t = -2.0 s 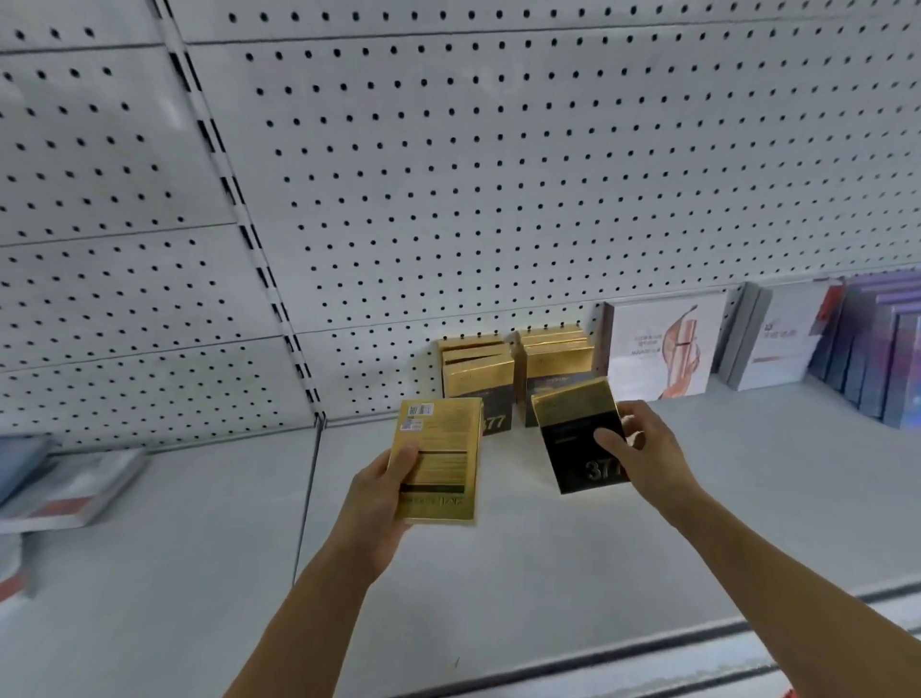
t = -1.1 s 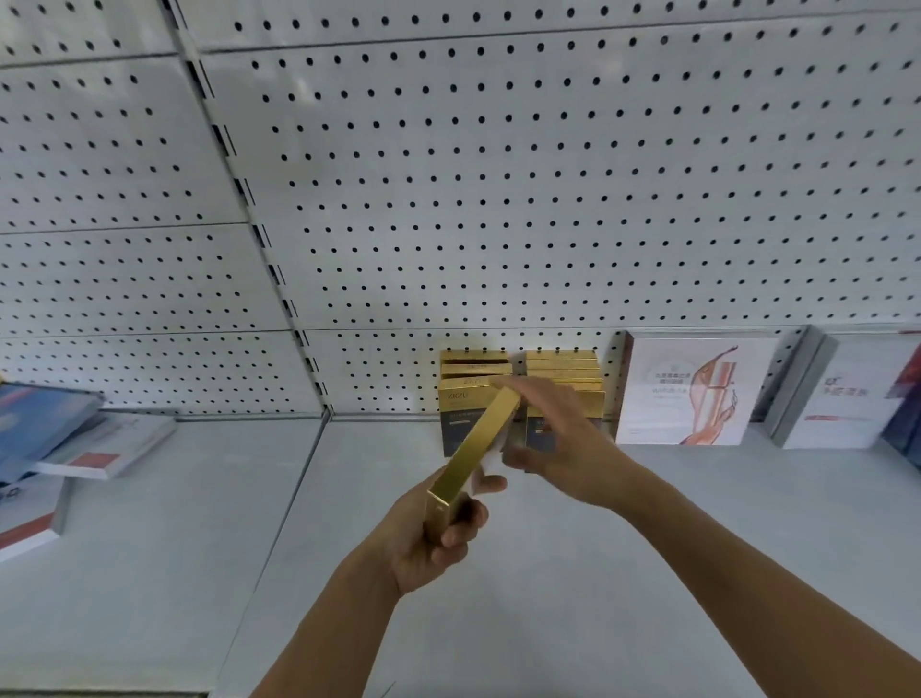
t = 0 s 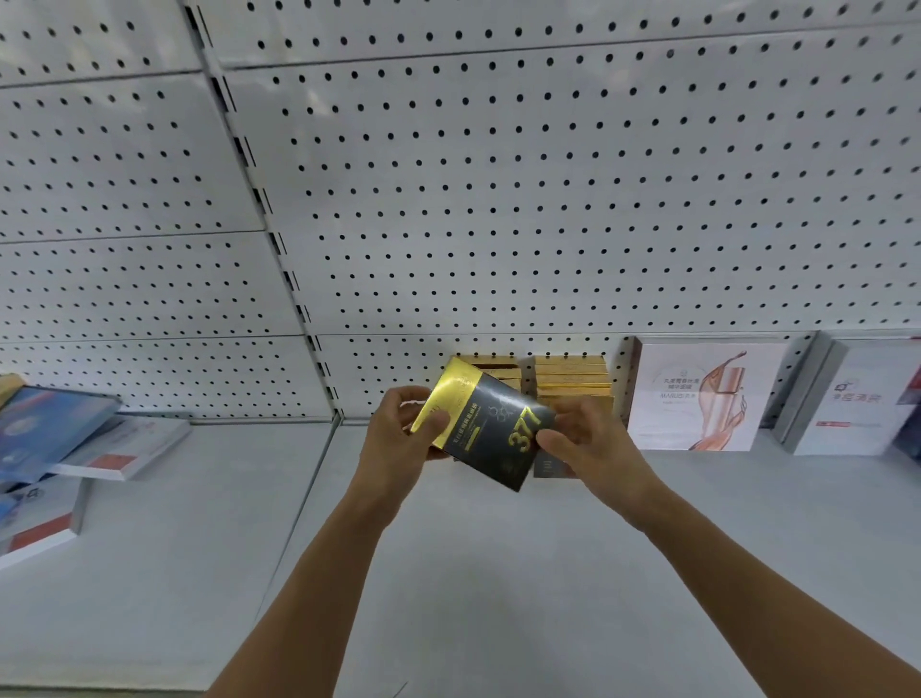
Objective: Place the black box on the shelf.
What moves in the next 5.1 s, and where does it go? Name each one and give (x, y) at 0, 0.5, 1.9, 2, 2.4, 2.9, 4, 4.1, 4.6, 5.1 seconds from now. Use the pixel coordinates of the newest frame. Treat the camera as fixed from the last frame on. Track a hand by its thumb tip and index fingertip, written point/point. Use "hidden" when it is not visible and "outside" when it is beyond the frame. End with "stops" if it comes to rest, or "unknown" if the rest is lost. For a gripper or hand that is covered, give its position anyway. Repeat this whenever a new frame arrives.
black and gold 377 box: (485, 425) (472, 440) (482, 437) stops
black and gold 377 box: outside outside outside outside outside outside outside outside outside (185, 554)
iridescent blue SYRINX box: (46, 430) (46, 430) (46, 430) (46, 430) (46, 430) (46, 430) (32, 428) (32, 432) (112, 440) (297, 567)
left hand: (444, 413)/(431, 393) (449, 428)/(460, 393) (502, 499)/(458, 427) (482, 521)/(438, 458) (200, 640)/(187, 577) outside outside outside outside (194, 548)/(209, 504)
right hand: (546, 433)/(556, 409) (590, 456)/(580, 415) (560, 523)/(559, 460) (534, 537)/(537, 479) (279, 606)/(282, 554) outside/(21, 566) (21, 444)/(32, 457) (16, 446)/(32, 458) (84, 488)/(107, 492) (272, 673)/(286, 674)

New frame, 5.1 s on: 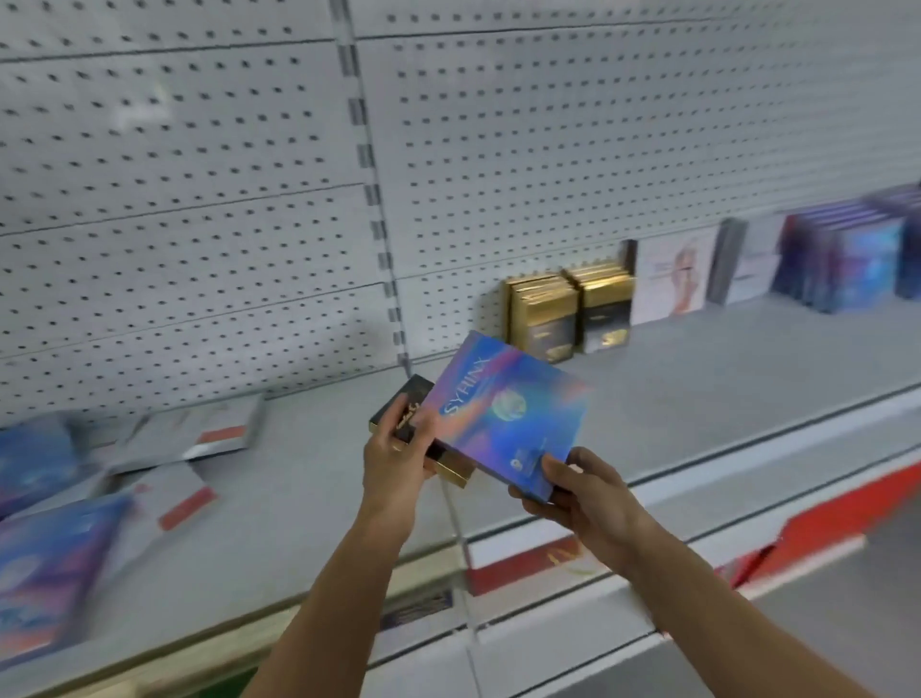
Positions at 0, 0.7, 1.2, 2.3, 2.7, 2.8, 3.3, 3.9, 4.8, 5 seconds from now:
black and gold 377 box: (420, 429) (654, 367) (737, 310) (831, 283) (848, 286) (847, 288) (810, 310) (659, 328) (616, 324) (616, 324)
iridescent blue SYRINX box: (507, 413) (727, 399) (845, 329) (876, 269) stops
left hand: (436, 415)/(416, 394) (682, 354)/(667, 320) (731, 301)/(725, 269) (832, 276)/(801, 256) (853, 278)/(813, 256) (853, 279)/(814, 262) (802, 277)/(776, 271) (643, 319)/(633, 303) (576, 311)/(547, 284) (577, 313)/(548, 281)
right hand: (540, 464)/(544, 467) (784, 380)/(768, 390) (871, 307)/(865, 311) (898, 254)/(906, 248) (904, 259)/(919, 225) (911, 247)/outside (812, 280)/(795, 273) (679, 325)/(669, 305) (634, 305)/(634, 303) (633, 305)/(636, 298)

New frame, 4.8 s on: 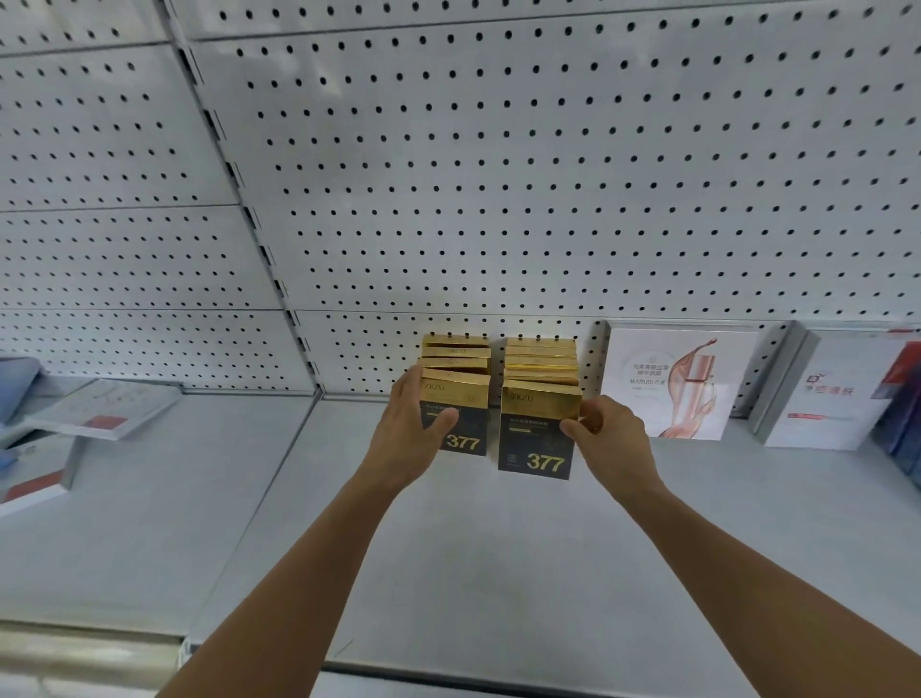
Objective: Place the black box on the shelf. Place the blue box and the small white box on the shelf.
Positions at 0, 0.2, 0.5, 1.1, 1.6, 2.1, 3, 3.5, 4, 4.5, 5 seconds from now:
iridescent blue SYRINX box: hidden hidden outside outside outside outside outside outside (126, 564) (401, 613) (624, 524)
small white box with red patch: (106, 407) (106, 407) (106, 407) (106, 407) (106, 407) (106, 407) (65, 424) outside (190, 638) outside (832, 557)
left hand: (455, 408)/(436, 361) (454, 410)/(433, 359) (455, 450)/(410, 393) (169, 605)/(152, 550) outside outside outside outside (66, 570)/(73, 567) (358, 598)/(356, 583) (594, 507)/(569, 484)
right hand: (565, 416)/(573, 412) (562, 416)/(581, 405) (558, 462)/(576, 426) (226, 590)/(232, 544) outside (47, 433)/(76, 411) (65, 460)/(80, 457) (9, 518)/(33, 495) (239, 642)/(256, 596) outside outside

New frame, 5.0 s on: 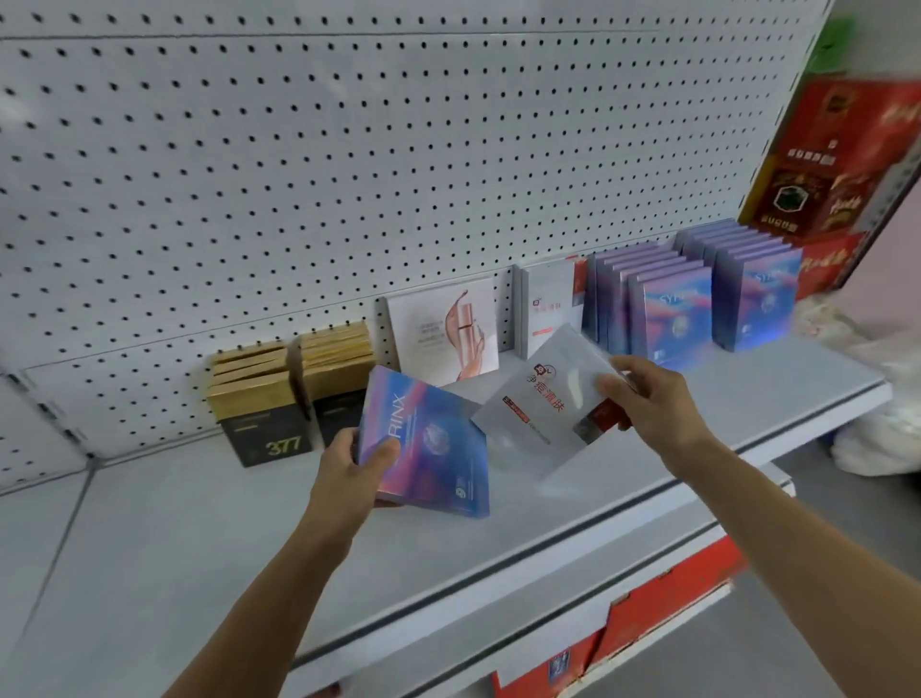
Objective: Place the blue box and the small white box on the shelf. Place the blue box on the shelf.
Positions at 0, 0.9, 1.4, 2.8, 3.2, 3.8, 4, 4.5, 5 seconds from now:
iridescent blue SYRINX box: (426, 442) (471, 395) (490, 400) (651, 348) (646, 349) (659, 323) stops
small white box with red patch: (553, 404) (565, 325) (559, 318) stops
left hand: (396, 437)/(378, 431) (462, 362)/(443, 353) (462, 340)/(463, 351) (703, 310)/(665, 279) (705, 313)/(664, 280) (610, 457)/(539, 436) (451, 589)/(374, 559) outside outside
right hand: (602, 376)/(597, 370) (581, 286)/(567, 273) (567, 285)/(559, 264) (715, 307)/(725, 289) (713, 322)/(719, 276) (615, 447)/(592, 406) (477, 553)/(449, 502) outside outside

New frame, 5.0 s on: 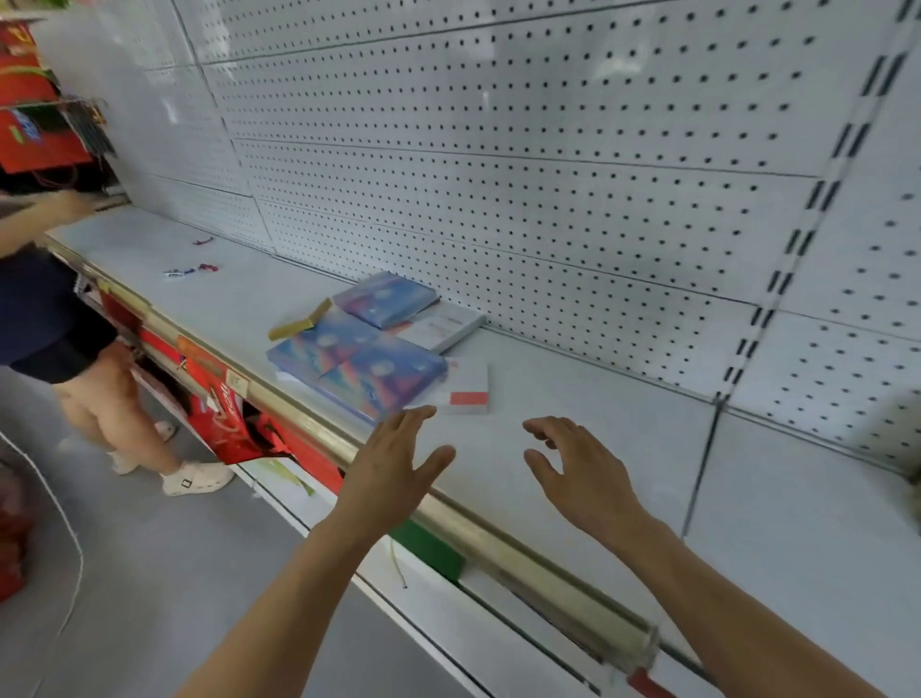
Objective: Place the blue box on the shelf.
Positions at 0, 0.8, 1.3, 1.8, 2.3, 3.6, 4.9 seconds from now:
iridescent blue SYRINX box: (383, 376) (376, 375) (386, 377) (467, 412) (706, 641) hidden hidden
iridescent blue SYRINX box: (319, 348) (324, 346) (320, 347) (363, 361) (579, 519) outside hidden
left hand: (453, 444)/(435, 404) (325, 356)/(294, 346) (321, 350)/(306, 343) (352, 356)/(349, 352) (594, 522)/(578, 504) outside unknown
right hand: (529, 446)/(523, 420) (374, 382)/(411, 362) (389, 377)/(403, 387) (486, 415)/(488, 420) outside unknown

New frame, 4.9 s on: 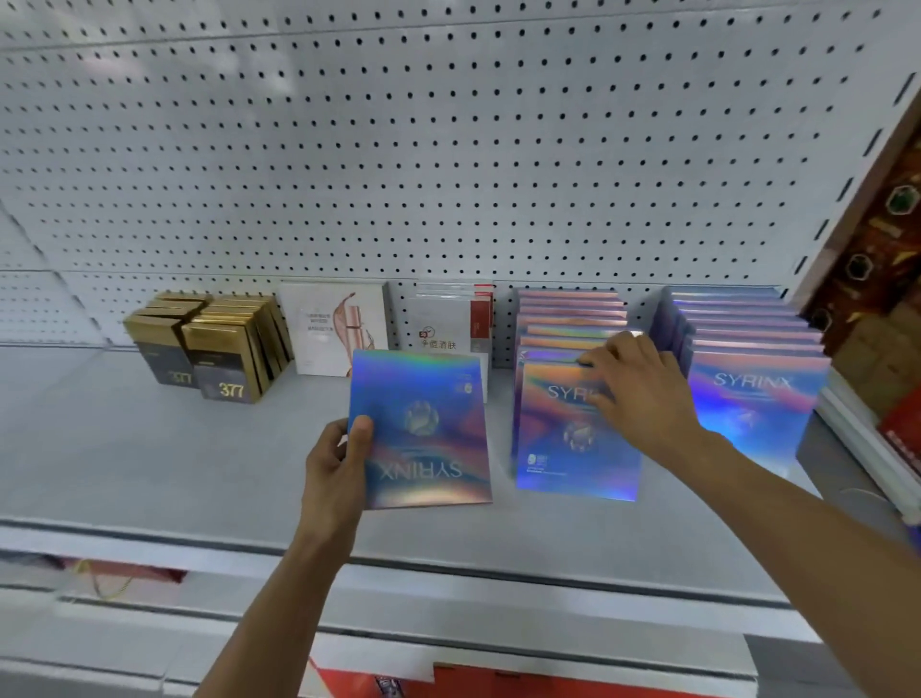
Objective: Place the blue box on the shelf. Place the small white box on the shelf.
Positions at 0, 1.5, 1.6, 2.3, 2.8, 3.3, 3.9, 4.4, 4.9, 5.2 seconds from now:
iridescent blue SYRINX box: (420, 429) (794, 466) (786, 454) (763, 427) (765, 433) hidden hidden hidden hidden hidden
left hand: (366, 416)/(378, 431) (604, 430)/(537, 355) (594, 431)/(519, 359) (588, 428)/(528, 374) (493, 504)/(452, 436) (7, 620)/(34, 557) outside outside outside outside
right hand: (594, 402)/(593, 366) (806, 460)/(808, 434) (796, 448)/(809, 418) (774, 444)/(830, 405) (572, 528)/(592, 468) (91, 620)/(113, 556) outside outside outside outside

